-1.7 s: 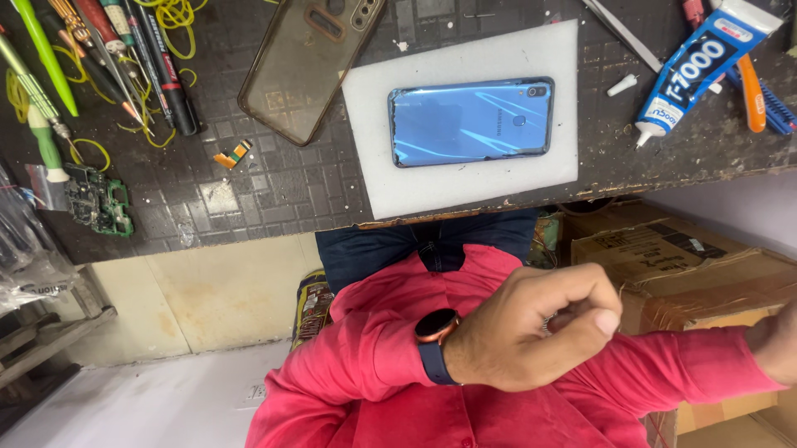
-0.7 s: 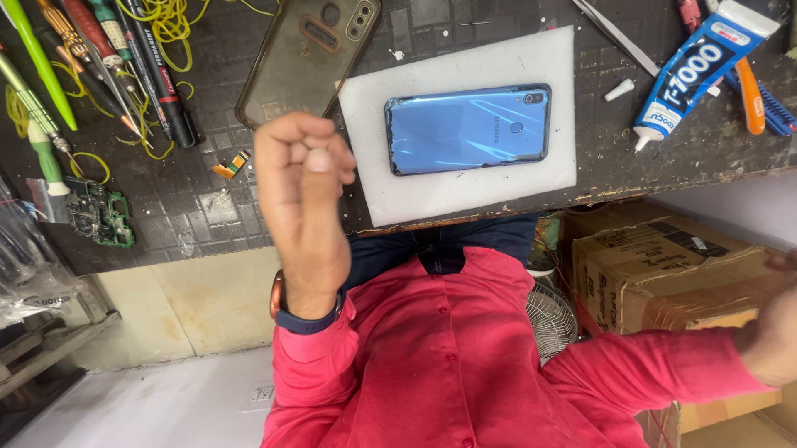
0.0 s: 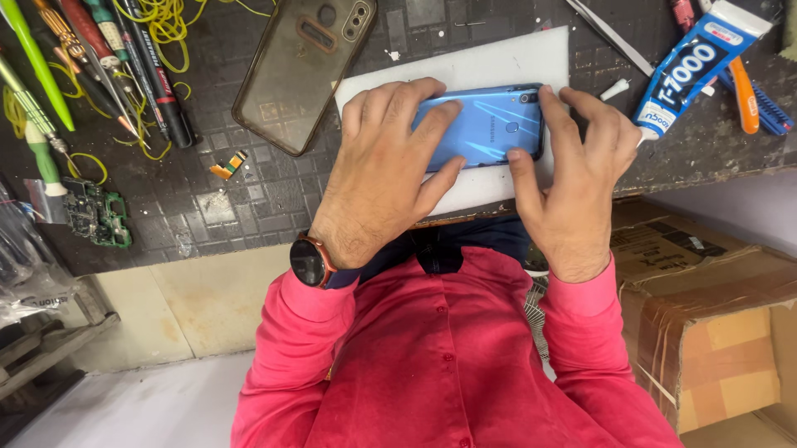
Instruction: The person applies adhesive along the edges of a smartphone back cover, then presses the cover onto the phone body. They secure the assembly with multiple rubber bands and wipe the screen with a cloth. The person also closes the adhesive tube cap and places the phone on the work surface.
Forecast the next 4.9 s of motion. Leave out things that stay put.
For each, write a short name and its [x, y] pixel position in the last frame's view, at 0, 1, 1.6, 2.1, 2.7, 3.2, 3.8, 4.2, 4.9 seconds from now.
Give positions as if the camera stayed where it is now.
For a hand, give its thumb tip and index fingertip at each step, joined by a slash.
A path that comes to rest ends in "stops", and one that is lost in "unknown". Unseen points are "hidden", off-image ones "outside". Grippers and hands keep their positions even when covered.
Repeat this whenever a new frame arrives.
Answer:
blue Samsung smartphone: [463, 128] [468, 126] [509, 147] [519, 195] [527, 184] [535, 183] [541, 191] [485, 174] [420, 178]
left hand: [456, 165]/[451, 105] [458, 166]/[454, 68] [482, 176]/[480, 112] [506, 200]/[465, 146] [425, 180]/[343, 142] [466, 201]/[438, 149] [519, 211]/[507, 186] [464, 188]/[432, 130] [392, 170]/[405, 91]
right hand: [515, 151]/[546, 99] [507, 153]/[545, 101] [546, 159]/[596, 122] [542, 195]/[569, 181] [547, 182]/[571, 167] [534, 184]/[559, 163] [527, 195]/[554, 162] [516, 173]/[520, 151] [451, 249]/[488, 203]

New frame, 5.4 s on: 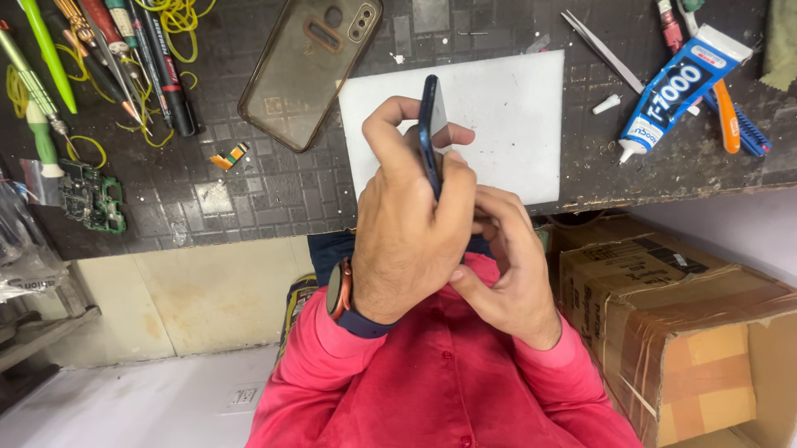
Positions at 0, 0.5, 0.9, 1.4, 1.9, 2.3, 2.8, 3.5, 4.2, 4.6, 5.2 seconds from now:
blue Samsung smartphone: [432, 139] [454, 174] [460, 179] [465, 184] [533, 198] [509, 210] [493, 206] [491, 205] [479, 203] [485, 220] [478, 208]
left hand: [450, 160]/[415, 111] [452, 142]/[467, 115] [449, 150]/[472, 121] [433, 171]/[437, 140] [507, 210]/[500, 168] [487, 217]/[487, 189] [470, 223]/[471, 194] [479, 220]/[472, 184] [471, 249]/[462, 237] [458, 293]/[451, 289] [456, 262]/[448, 261]
right hand: [445, 267]/[469, 189] [464, 285]/[520, 221] [477, 272]/[511, 225] [534, 255]/[548, 226] [513, 204]/[550, 174] [527, 235]/[519, 188] [508, 236]/[500, 192] [502, 230]/[503, 188] [491, 260]/[519, 235] [506, 287]/[524, 279] [494, 274]/[505, 271]

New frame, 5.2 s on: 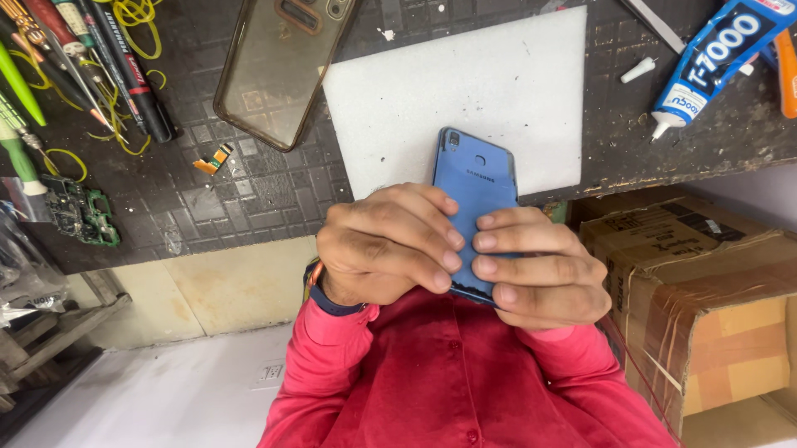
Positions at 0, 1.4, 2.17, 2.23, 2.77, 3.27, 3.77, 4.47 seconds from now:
blue Samsung smartphone: [476, 214] [466, 246] [439, 292] [435, 307] [421, 315] [383, 278] [436, 266] [381, 277]
yellow rubber band: hidden hidden hidden hidden hidden outside [465, 174] [641, 176]
left hand: [451, 279]/[442, 279] [490, 247]/[521, 207] [450, 270]/[506, 267] [442, 289]/[502, 286] [425, 300]/[489, 284] [375, 260]/[438, 215] [427, 241]/[476, 164] [380, 257]/[425, 234]
right hand: [496, 288]/[508, 284] [495, 224]/[519, 183] [398, 134]/[391, 108] [347, 122]/[344, 93] outside outside [490, 198]/[486, 197] outside

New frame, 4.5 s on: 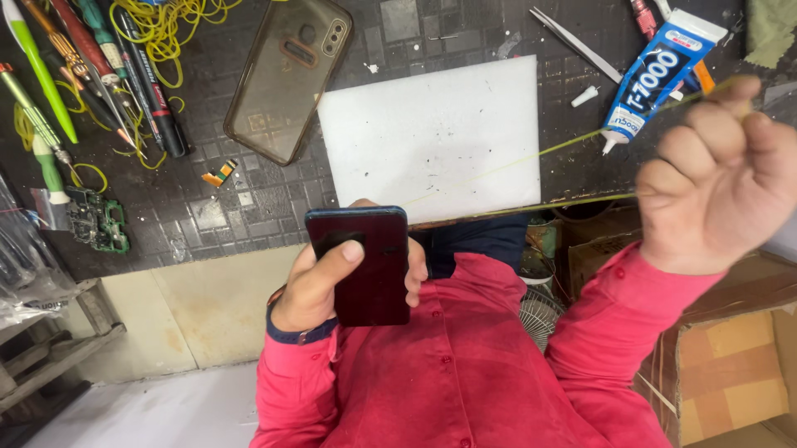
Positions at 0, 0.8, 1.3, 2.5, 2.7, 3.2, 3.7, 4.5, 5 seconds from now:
blue Samsung smartphone: [364, 264] [392, 227] [432, 250] [445, 290] [462, 290] [408, 305] [444, 276] [469, 310] [469, 302]
yellow rubber band: [573, 168] [403, 221] [429, 237] [604, 361] [556, 351] [433, 301] [444, 282] [469, 313] [470, 306]
left hand: [361, 242]/[402, 229] [328, 204]/[401, 168] [384, 242]/[398, 184] [487, 314]/[520, 299] [512, 325]/[529, 323] [397, 310]/[382, 281] [444, 245]/[452, 203] [440, 260]/[519, 248] [421, 216]/[512, 229]
right hand: [758, 118]/[736, 116] [466, 288]/[463, 267] [524, 276]/[504, 259] outside/[678, 387] outside/[654, 329] [637, 288]/[557, 246] [535, 250]/[501, 224] [506, 221]/[510, 239] [503, 218]/[492, 224]

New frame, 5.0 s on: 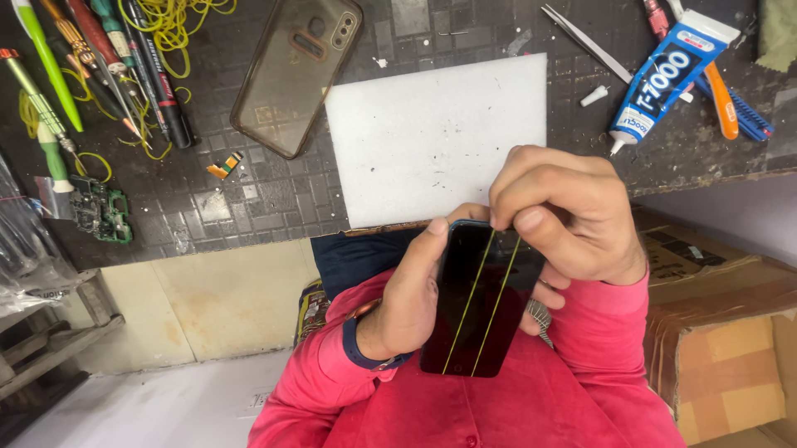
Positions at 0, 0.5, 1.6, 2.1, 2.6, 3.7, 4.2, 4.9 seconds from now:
blue Samsung smartphone: [479, 299] [479, 294] [499, 280] [444, 320] [419, 295] [418, 254] [441, 263] [427, 272]
yellow rubber band: [481, 302] [478, 296] [504, 284] [444, 321] [423, 297] [421, 256] [443, 264] [426, 275]
yellow rubber band: hidden hidden hidden hidden hidden [494, 75] [459, 169] [410, 259]
left hand: [434, 210]/[525, 227] [428, 210]/[526, 225] [507, 347]/[543, 288] [434, 409]/[490, 316] [393, 363]/[474, 279] [342, 211]/[451, 191] [371, 195]/[482, 195] [378, 208]/[451, 209]
right hand: [519, 214]/[506, 220] [526, 219]/[478, 205] [518, 247]/[486, 248] [237, 59]/[244, 29] outside [505, 87]/[509, 75] [486, 177]/[465, 186] [473, 293]/[440, 270]

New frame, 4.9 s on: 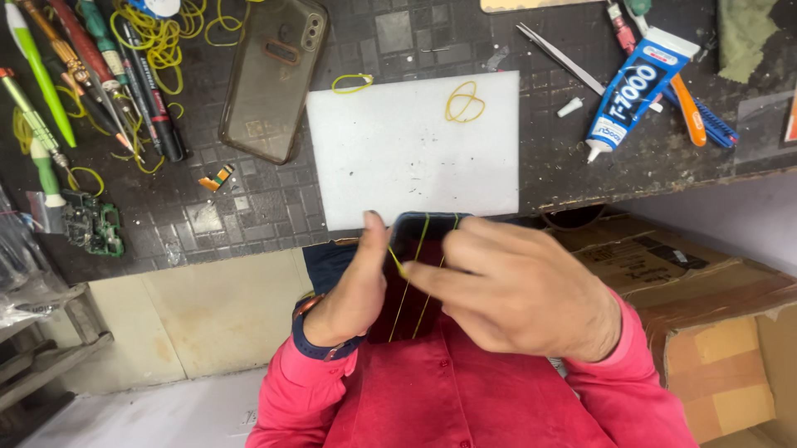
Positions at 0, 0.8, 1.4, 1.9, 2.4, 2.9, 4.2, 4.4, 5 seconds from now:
blue Samsung smartphone: [415, 276] [454, 273] [424, 285] [423, 292] [425, 292] [422, 292] [426, 278] [419, 266] [444, 265]
yellow rubber band: [415, 279] [459, 255] [426, 287] [425, 295] [426, 295] [422, 295] [426, 279] [417, 267] [441, 267]
yellow rubber band: [397, 263] [443, 265] [437, 254] [441, 261] [439, 262] [438, 259] [418, 328] [417, 319] [436, 321]
yellow rubber band: [467, 108] [467, 108] [467, 108] [467, 108] [467, 108] [467, 108] [464, 107] [466, 112] [467, 197]
left hand: [365, 214]/[438, 215] [450, 298]/[447, 220] [404, 260]/[460, 231] [395, 241]/[458, 239] [404, 262]/[465, 233] [393, 241]/[469, 229] [371, 221]/[480, 247] [357, 215]/[465, 218] [383, 203]/[490, 206]
right hand: [459, 294]/[426, 271] [436, 341]/[431, 297] [488, 255]/[479, 222] [479, 264]/[484, 235] [480, 261]/[487, 235] [482, 260]/[490, 237] [462, 132]/[467, 118] [473, 126]/[485, 123] [486, 187]/[478, 193]

